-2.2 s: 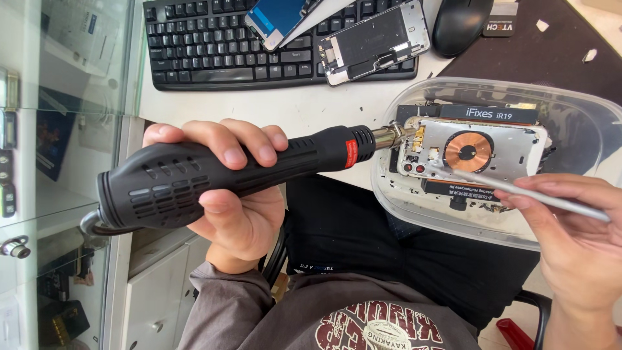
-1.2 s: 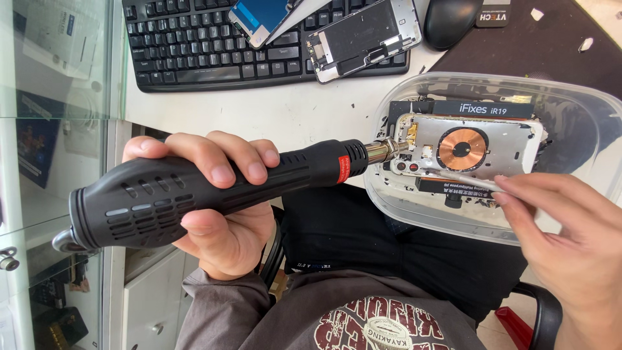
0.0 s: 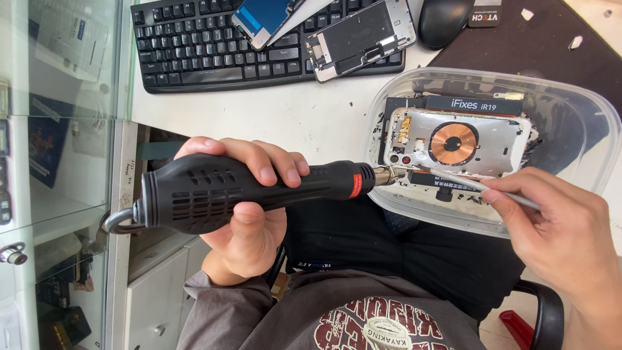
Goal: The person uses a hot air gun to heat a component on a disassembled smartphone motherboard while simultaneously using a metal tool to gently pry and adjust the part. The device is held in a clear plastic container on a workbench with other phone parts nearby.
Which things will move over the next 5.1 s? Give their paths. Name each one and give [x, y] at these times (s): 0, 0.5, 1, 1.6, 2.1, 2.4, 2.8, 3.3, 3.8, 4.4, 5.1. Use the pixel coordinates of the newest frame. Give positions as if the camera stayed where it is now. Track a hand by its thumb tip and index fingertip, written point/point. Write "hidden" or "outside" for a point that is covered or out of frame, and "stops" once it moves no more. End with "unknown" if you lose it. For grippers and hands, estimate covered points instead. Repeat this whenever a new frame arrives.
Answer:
black hot air gun: [267, 188] [264, 185] [265, 183] [261, 185] [258, 183] stops
left hand: [250, 206]/[218, 149] [243, 202]/[214, 146] [247, 195]/[218, 144] [245, 196]/[215, 145] [237, 194]/[210, 143] [238, 195]/[209, 143] [232, 197]/[206, 143] stops
right hand: [492, 192]/[491, 185] [486, 193]/[486, 181] [486, 198]/[482, 182] [484, 199]/[479, 183] [479, 199]/[472, 181] [478, 199]/[479, 183] [476, 198]/[478, 184] [476, 204]/[470, 182] [479, 201]/[473, 183] [488, 194]/[477, 179] [494, 193]/[480, 176]

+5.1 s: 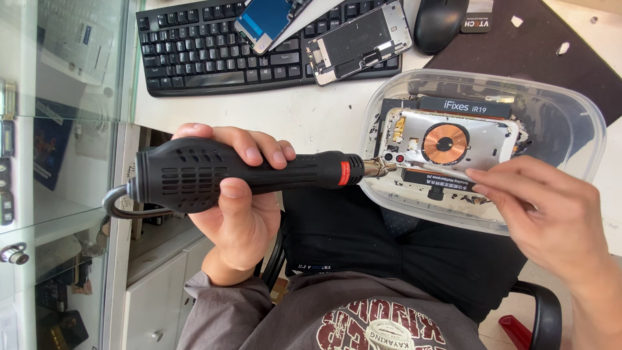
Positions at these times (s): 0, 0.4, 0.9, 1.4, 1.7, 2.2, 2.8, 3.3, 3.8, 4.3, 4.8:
black hot air gun: [258, 173] [260, 172] [249, 174] [247, 173] [250, 170] [247, 170] [229, 170] [231, 169] [230, 167] [238, 168] [238, 171]
thin silver metal pry tool: [464, 175] [466, 177] [460, 175] [455, 181] [449, 182] [453, 181] [450, 182] [437, 194] [438, 177] [447, 180] [443, 175]
left hand: [234, 183]/[210, 135] [236, 184]/[210, 136] [222, 184]/[199, 135] [223, 181]/[198, 133] [222, 178]/[200, 131] [221, 175]/[199, 135] [190, 176]/[174, 134] [196, 177]/[178, 135] [194, 173]/[177, 132] [212, 172]/[187, 131] [216, 180]/[182, 133]
right hand: [490, 189]/[477, 172] [484, 185]/[471, 170] [491, 187]/[473, 171] [472, 197]/[462, 177] [492, 210]/[459, 180] [477, 198]/[461, 178] [472, 202]/[457, 178] [440, 199]/[437, 184] [446, 190]/[436, 170] [450, 189]/[449, 169] [447, 186]/[446, 175]

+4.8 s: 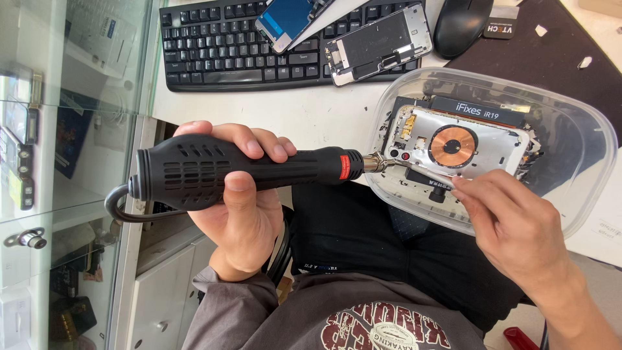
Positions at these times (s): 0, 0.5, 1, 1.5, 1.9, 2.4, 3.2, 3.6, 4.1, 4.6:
black hot air gun: [259, 169] [252, 168] [250, 169] [252, 172] [250, 169] [264, 175] [347, 174] [336, 175] [339, 179] [343, 177]
thin silver metal pry tool: [457, 185] [454, 186] [453, 192] [454, 187] [452, 188] [469, 199] [505, 221] [499, 217] [495, 224] [492, 222]
left hand: [238, 177]/[207, 129] [230, 174]/[201, 127] [225, 175]/[201, 128] [232, 178]/[200, 130] [228, 178]/[198, 130] [240, 182]/[215, 132] [335, 186]/[299, 124] [327, 189]/[290, 126] [330, 190]/[293, 126] [334, 186]/[296, 124]
right hand: [460, 196]/[460, 185] [469, 201]/[453, 184] [454, 201]/[465, 189] [452, 188]/[453, 172] [448, 197]/[450, 185] [476, 212]/[477, 200] [519, 233]/[524, 226] [510, 230]/[511, 219] [510, 237]/[514, 229] [505, 237]/[505, 227]

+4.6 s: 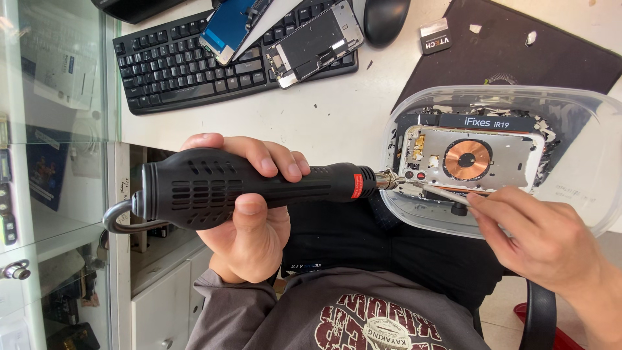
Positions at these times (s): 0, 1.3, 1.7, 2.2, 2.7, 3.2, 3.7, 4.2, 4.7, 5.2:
thin silver metal pry tool: [466, 201] [459, 206] [458, 201] [458, 203] [454, 198] [457, 200] [460, 202] [453, 206] [452, 202] [466, 208]
left hand: [249, 197]/[217, 140] [248, 193]/[217, 142] [249, 192]/[217, 142] [252, 192]/[219, 139] [260, 199]/[221, 140] [253, 196]/[219, 138] [251, 196]/[217, 138] [249, 195]/[215, 139] [250, 191]/[214, 136] [235, 194]/[202, 138]
right hand: [482, 214]/[479, 204] [467, 219]/[468, 205] [465, 215]/[461, 193] [476, 221]/[457, 193] [472, 218]/[450, 189] [470, 215]/[455, 190] [476, 217]/[458, 190] [463, 218]/[455, 199] [466, 217]/[445, 191] [468, 217]/[473, 192]

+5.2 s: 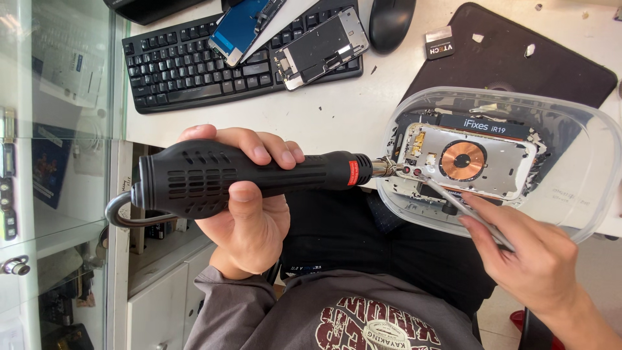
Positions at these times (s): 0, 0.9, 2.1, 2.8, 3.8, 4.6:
black hot air gun: [262, 175] [262, 176] [263, 169] [262, 176] [293, 147] [290, 148]
thin silver metal pry tool: [464, 209] [454, 212] [519, 134] [494, 138] [493, 136] [497, 143]
left hand: [242, 187]/[209, 134] [244, 189]/[211, 136] [242, 184]/[218, 123] [245, 193]/[218, 130] [288, 151]/[262, 97] [282, 151]/[257, 97]
right hand: [466, 218]/[471, 194] [455, 219]/[462, 212] [519, 124]/[559, 78] [501, 121]/[525, 102] [503, 119]/[526, 104] [506, 125]/[525, 113]

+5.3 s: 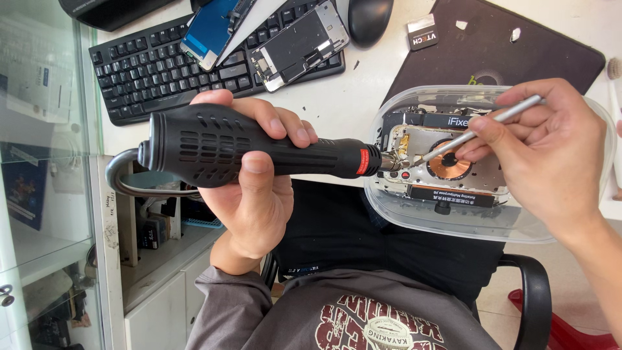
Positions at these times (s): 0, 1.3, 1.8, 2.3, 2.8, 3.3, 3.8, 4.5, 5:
thin silver metal pry tool: [476, 131] [475, 137] [475, 142] [474, 145] [474, 146] [471, 141] [473, 142] [482, 160] [473, 183]
right hand: [485, 118]/[500, 101] [484, 122]/[497, 116] [485, 128]/[490, 124] [487, 129]/[489, 134] [493, 132]/[487, 134] [488, 118]/[489, 134] [493, 121]/[486, 130] [502, 149]/[497, 150] [497, 183]/[489, 179]

